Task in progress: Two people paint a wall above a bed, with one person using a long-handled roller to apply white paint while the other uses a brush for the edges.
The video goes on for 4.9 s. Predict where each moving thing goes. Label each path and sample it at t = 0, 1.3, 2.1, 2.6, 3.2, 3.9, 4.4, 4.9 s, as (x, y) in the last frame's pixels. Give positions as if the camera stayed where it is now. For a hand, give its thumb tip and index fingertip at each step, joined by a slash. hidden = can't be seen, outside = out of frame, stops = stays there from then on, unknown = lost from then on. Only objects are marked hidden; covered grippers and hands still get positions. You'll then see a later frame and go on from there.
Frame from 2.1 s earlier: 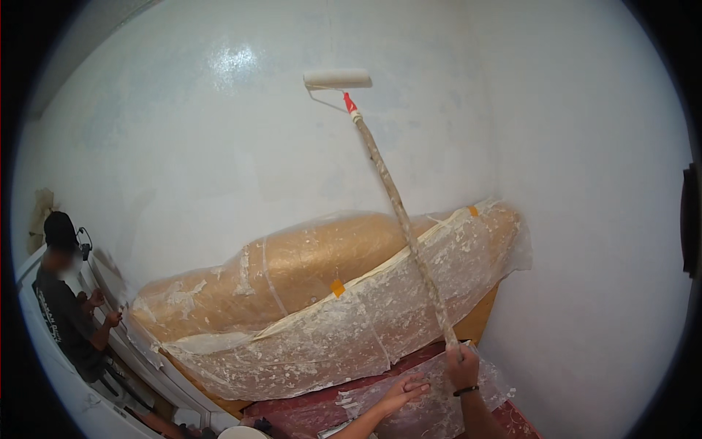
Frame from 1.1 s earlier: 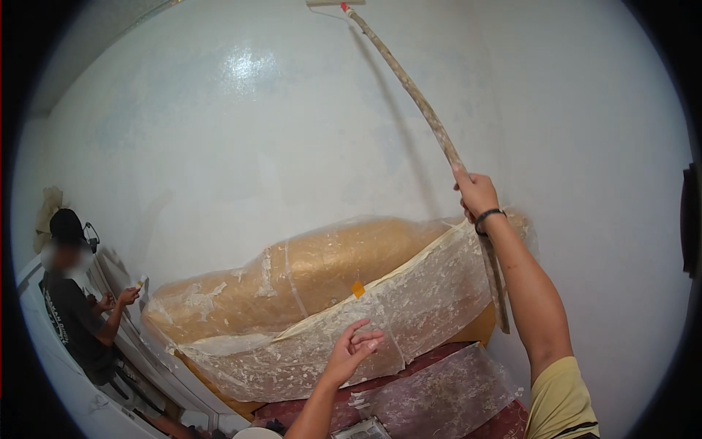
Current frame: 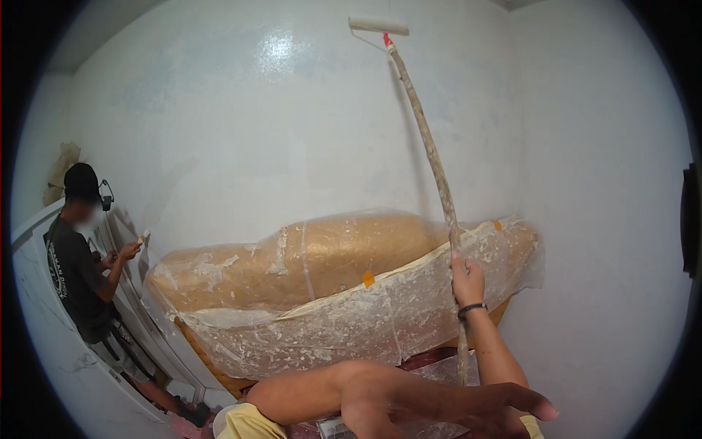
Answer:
paint roller on a long wooden pole: (435, 165) (430, 194) (430, 92) (437, 85) (497, 286) outside outside outside
left hand: outside/(544, 412) (409, 368)/(444, 330) (297, 362)/(331, 315) (271, 374)/(298, 329) (492, 283)/(487, 264) outside outside outside
right hand: (454, 256)/(458, 274) (450, 299)/(455, 306) (436, 121)/(440, 142) (445, 117)/(449, 138) outside unknown

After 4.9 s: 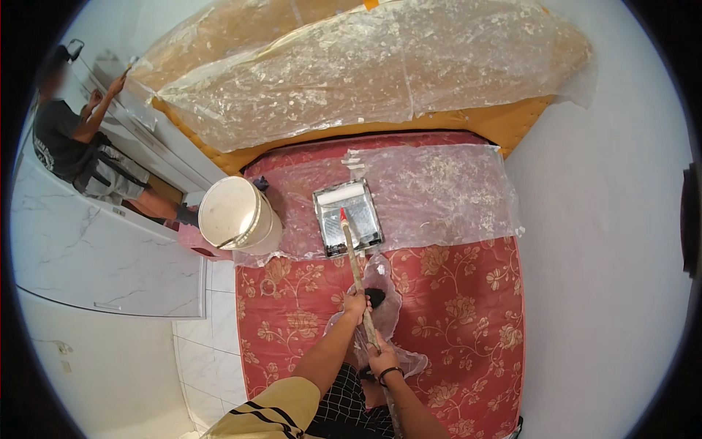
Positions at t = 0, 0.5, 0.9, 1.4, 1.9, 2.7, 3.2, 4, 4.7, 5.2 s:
paint roller on a long wooden pole: (360, 290) (364, 294) (367, 292) (368, 292) (371, 314) (367, 297) (371, 322) (376, 334) (381, 338) (371, 312)
left hand: (362, 289)/(362, 289) (368, 295)/(370, 297) (374, 297)/(375, 297) (382, 307)/(379, 301) (385, 339)/(385, 338) (383, 324)/(384, 320) (387, 354)/(387, 353) (388, 357)/(389, 355) (394, 362)/(395, 358) (385, 339)/(386, 338)
right hand: (370, 346)/(377, 332) (377, 354)/(384, 338) (382, 357)/(387, 342) (391, 368)/(394, 352) (393, 401)/(399, 384) (394, 387)/(398, 370) (395, 414)/(399, 396) (399, 419)/(404, 403) (403, 424)/(408, 406) (395, 399)/(401, 379)

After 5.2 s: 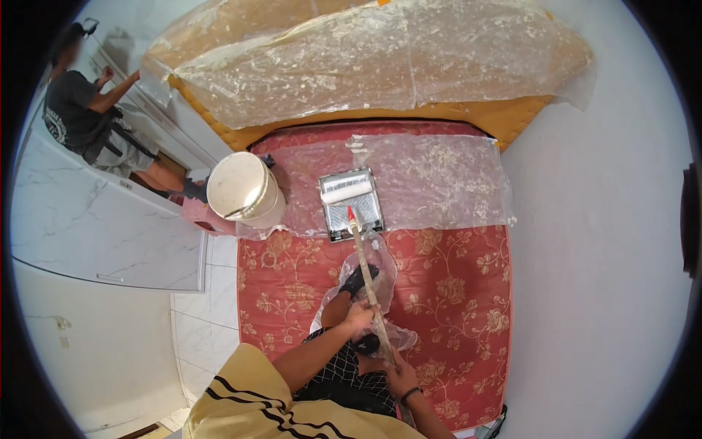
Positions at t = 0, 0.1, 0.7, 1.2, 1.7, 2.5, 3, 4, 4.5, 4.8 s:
paint roller on a long wooden pole: (367, 280) (371, 289) (373, 288) (417, 250) (570, 104) (549, 50) (543, 30) hidden hidden hidden
left hand: (379, 306)/(380, 306) (383, 320)/(384, 320) (384, 311)/(385, 311) (439, 347)/(437, 330) (589, 143)/(580, 128) (557, 56)/(548, 48) (553, 28)/(545, 19) outside outside outside
right hand: (386, 364)/(392, 346) (391, 379)/(398, 361) (394, 368)/(400, 352) (430, 390)/(437, 372) (493, 353)/(503, 338) (477, 234)/(483, 227) (495, 190)/(499, 186) (608, 80)/(602, 80) (624, 58)/(616, 59) (606, 86)/(599, 86)

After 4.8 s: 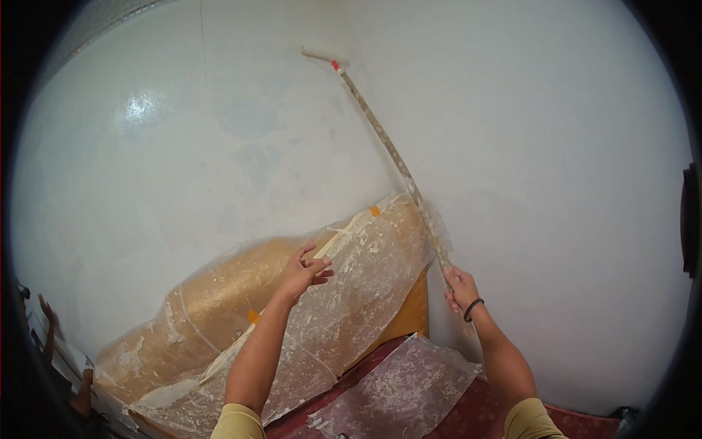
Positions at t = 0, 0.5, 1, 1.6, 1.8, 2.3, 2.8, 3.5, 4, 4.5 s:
paint roller on a long wooden pole: (401, 167) (390, 221) (391, 276) (403, 241) (409, 209) (394, 177) (405, 226) (398, 298) (354, 314) (354, 257)
left hand: (327, 260)/(314, 248) (392, 287)/(384, 282) (412, 314)/(410, 310) (399, 302)/(391, 295) (379, 300)/(370, 292) (357, 294)/(346, 284) (367, 317)/(351, 303) (426, 343)/(414, 335) (386, 348)/(382, 344) (371, 322)/(357, 311)
right hand: (446, 269)/(442, 270) (447, 357)/(442, 355) (435, 410)/(430, 410) (438, 357)/(435, 365) (440, 318)/(437, 325) (409, 270)/(404, 279) (429, 331)/(423, 338) (457, 436)/(454, 435) outside/(429, 431) (426, 393)/(423, 396)

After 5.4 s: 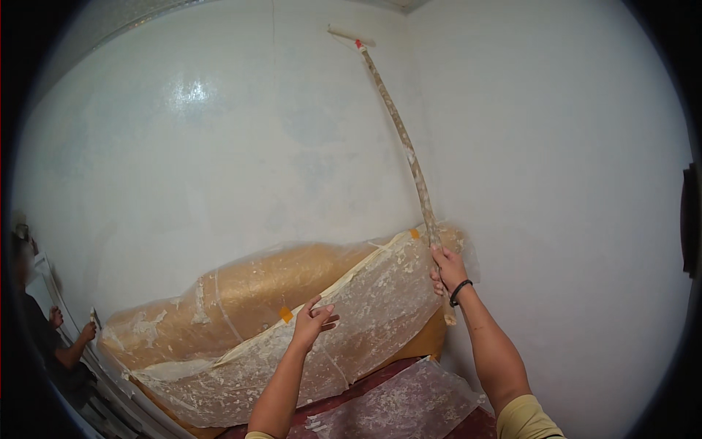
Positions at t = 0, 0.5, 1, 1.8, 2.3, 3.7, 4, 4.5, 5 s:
paint roller on a long wooden pole: (408, 149) (395, 203) (388, 280) (383, 359) (375, 331) (351, 146) (343, 176) (351, 254) (364, 326)
left hand: (332, 307)/(319, 298) (342, 316)/(329, 304) (393, 325)/(386, 318) (409, 395)/(407, 390) (402, 372)/(401, 366) (311, 304)/(302, 293) unknown
right hand: (433, 247)/(430, 254) (416, 322)/(412, 326) (426, 421)/(423, 421) outside outside (380, 251)/(380, 255) (368, 290)/(366, 292) (398, 396)/(397, 391) outside

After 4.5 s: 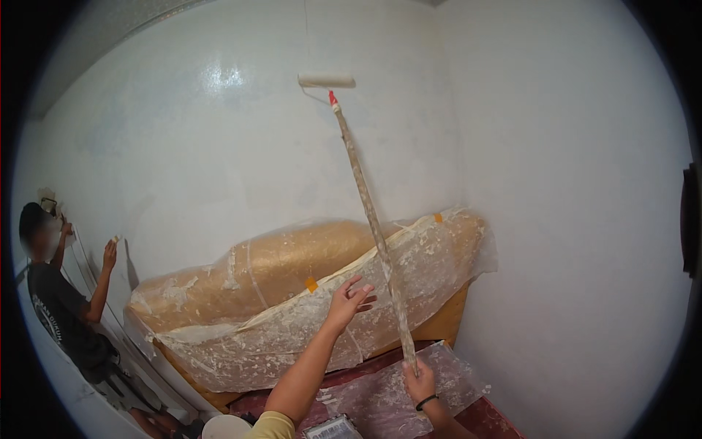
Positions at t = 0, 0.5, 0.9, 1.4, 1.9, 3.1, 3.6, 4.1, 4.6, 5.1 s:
paint roller on a long wooden pole: (375, 228) (382, 296) (376, 325) (352, 306) (348, 255) (335, 180) (295, 323) (289, 309) (263, 261) (228, 198)
left hand: (367, 288)/(359, 277) (394, 315)/(390, 308) (390, 353)/(389, 344) (368, 342)/(367, 333) (341, 314)/(336, 304) (297, 296)/(294, 282) (314, 342)/(318, 341) (303, 325)/(304, 322) (282, 297)/(277, 289) (235, 297)/(227, 290)
right hand: (406, 365)/(405, 361) (428, 430)/(429, 425) outside (406, 435)/(409, 435) (394, 398)/(396, 397) (392, 345)/(394, 338) outside outside/(372, 433) (345, 399)/(348, 390) (291, 322)/(300, 309)

